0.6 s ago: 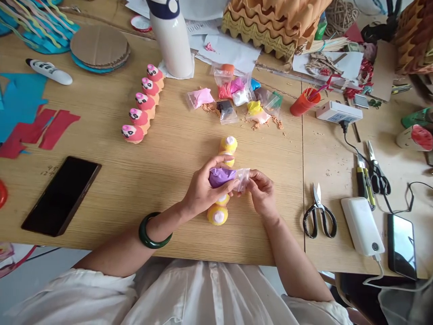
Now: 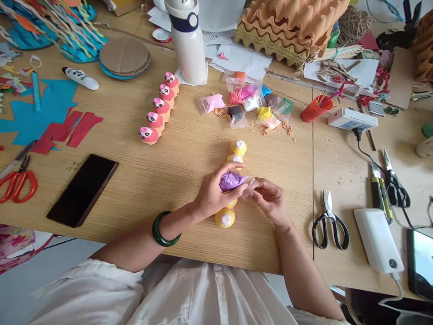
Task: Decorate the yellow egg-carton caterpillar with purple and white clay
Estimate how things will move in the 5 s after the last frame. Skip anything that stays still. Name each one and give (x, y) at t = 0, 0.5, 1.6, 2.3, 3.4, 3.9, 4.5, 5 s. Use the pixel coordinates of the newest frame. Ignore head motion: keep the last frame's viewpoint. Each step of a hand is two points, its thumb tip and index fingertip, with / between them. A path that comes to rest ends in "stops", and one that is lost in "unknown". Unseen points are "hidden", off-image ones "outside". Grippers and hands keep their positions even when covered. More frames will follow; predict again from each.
clear bag of purple clay: (235, 182) (235, 185) (243, 178) (245, 190) (240, 198) (241, 201) (238, 192) (237, 186)
left hand: (246, 184)/(244, 167) (246, 178)/(241, 174) (245, 188)/(241, 198) (251, 192)/(257, 169) (250, 197)/(260, 160) (249, 205)/(256, 164) (238, 191)/(252, 161) (238, 185)/(248, 157)
right hand: (246, 192)/(248, 197) (251, 193)/(249, 191) (256, 185)/(254, 191) (255, 184)/(258, 190) (244, 206)/(239, 198) (249, 210)/(246, 206) (249, 201)/(244, 197) (254, 193)/(249, 193)

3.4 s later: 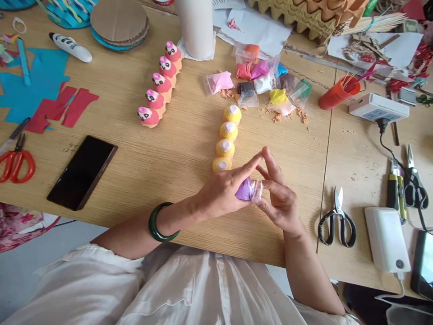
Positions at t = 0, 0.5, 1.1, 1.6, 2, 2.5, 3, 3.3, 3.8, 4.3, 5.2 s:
clear bag of purple clay: (248, 190) (250, 194) (246, 185) (245, 178) (243, 174) (248, 178) (249, 183) (245, 175) stops
small lump of purple clay: hidden hidden hidden (267, 183) (293, 180) (280, 184) (274, 187) (282, 179) hidden hidden (271, 193)
left hand: (257, 190)/(274, 150) (255, 199)/(268, 155) (245, 183)/(263, 151) (245, 176)/(259, 146) (241, 173)/(255, 141) (246, 173)/(263, 148) (244, 180)/(267, 153) (243, 175)/(258, 144) (251, 180)/(258, 144) (243, 173)/(260, 149) (249, 176)/(261, 153)
right hand: (251, 200)/(246, 191) (257, 204)/(253, 200) (256, 194)/(251, 190) (262, 186)/(257, 186) (307, 178)/(287, 179) (267, 183)/(265, 181) (262, 185)/(260, 187) (279, 177)/(278, 175) (278, 176)/(277, 178) (269, 186)/(259, 179) (254, 186)/(253, 184)

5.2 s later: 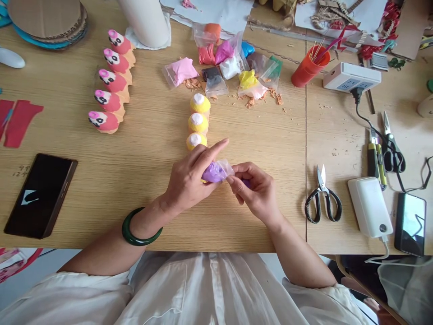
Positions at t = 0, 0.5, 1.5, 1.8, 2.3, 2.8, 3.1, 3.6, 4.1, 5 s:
clear bag of purple clay: (217, 172) (218, 177) (220, 188) (219, 187) (218, 187) (220, 114) (227, 57) (222, 54) stops
yellow egg-carton caterpillar: (196, 142) (196, 142) (196, 142) (196, 142) (196, 142) (196, 142) (203, 142) (213, 157) (213, 168) (213, 168)
small lump of purple clay: (246, 182) (250, 180) (246, 181) hidden hidden hidden hidden (235, 101) (236, 149) (207, 148)
left hand: (225, 168)/(230, 141) (226, 170)/(226, 175) (230, 174)/(225, 180) (224, 167)/(212, 181) (226, 167)/(218, 177) (193, 148)/(197, 130) (215, 167)/(216, 148) (225, 186)/(229, 165) (215, 162)/(223, 147) (203, 143)/(215, 141)
right hand: (225, 178)/(228, 176) (230, 173)/(231, 178) (227, 179)/(233, 187) (226, 178)/(236, 186) (222, 175)/(230, 177) (229, 109)/(241, 122) (233, 51)/(244, 70) (231, 105)/(234, 91) (234, 144)/(236, 138) (249, 146)/(222, 139)

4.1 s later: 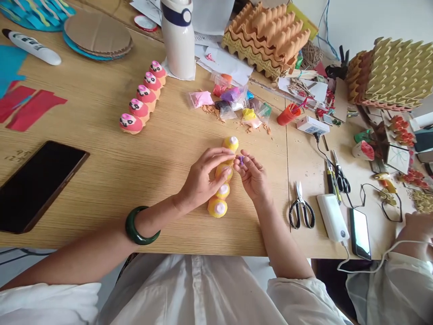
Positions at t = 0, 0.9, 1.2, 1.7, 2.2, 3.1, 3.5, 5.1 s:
small lump of purple clay: (241, 161) (223, 156) (223, 157) (220, 161) (225, 155) hidden hidden hidden
left hand: (229, 167)/(237, 156) (223, 151)/(227, 152) (225, 152)/(226, 149) (221, 151)/(222, 145) (227, 153)/(230, 150) (258, 180)/(272, 184) (240, 159)/(259, 153) (216, 155)/(225, 142)
right hand: (241, 156)/(241, 152) (256, 157)/(233, 151) (262, 156)/(236, 151) (242, 167)/(233, 149) (264, 158)/(255, 152) (253, 175)/(241, 148) (210, 179)/(231, 138) (174, 202)/(168, 164)

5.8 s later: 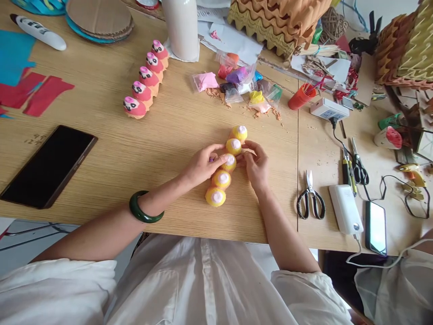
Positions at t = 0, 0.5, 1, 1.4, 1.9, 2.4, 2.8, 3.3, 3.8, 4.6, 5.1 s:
small lump of purple clay: hidden (214, 148) (232, 158) (245, 151) (246, 149) (233, 161) (231, 161) (230, 160) (232, 156) (230, 159) (228, 161)
right hand: (244, 148)/(244, 143) (252, 151)/(248, 144) (232, 161)/(232, 157) (247, 154)/(246, 154) (246, 150)/(246, 154) (236, 159)/(237, 166) (236, 158)/(238, 171) (235, 157)/(237, 170) (234, 157)/(235, 166) (237, 156)/(234, 161) (237, 157)/(238, 165)

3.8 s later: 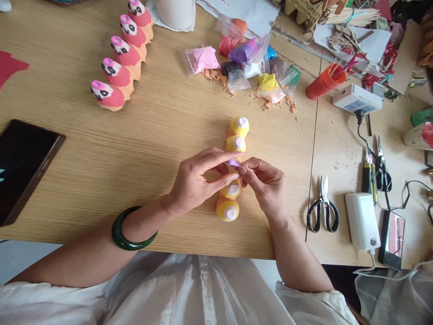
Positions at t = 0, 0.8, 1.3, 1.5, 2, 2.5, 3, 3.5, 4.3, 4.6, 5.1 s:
small lump of purple clay: (233, 164) (230, 168) (228, 172) (226, 170) (220, 167) (215, 172) (214, 170) (218, 174) (209, 172) (208, 172) (216, 176)
tiny bit of purple clay: hidden hidden hidden (257, 164) (249, 166) (240, 171) (239, 169) (239, 173) (236, 166) (230, 166) (237, 169)
left hand: (235, 172)/(243, 159) (235, 168)/(239, 168) (235, 169)/(239, 170) (228, 155)/(232, 151) (240, 170)/(245, 162) (239, 173)/(243, 169) (239, 172)/(234, 175) (242, 178)/(246, 163) (238, 171)/(233, 173) (236, 171)/(237, 166) (241, 177)/(246, 164)
right hand: (236, 168)/(237, 176) (240, 167)/(236, 170) (240, 169)/(241, 176) (255, 162)/(247, 166) (254, 160)/(241, 179) (243, 167)/(240, 187) (247, 163)/(239, 188) (245, 169)/(239, 179) (244, 161)/(238, 180) (242, 166)/(234, 182) (246, 170)/(237, 178)

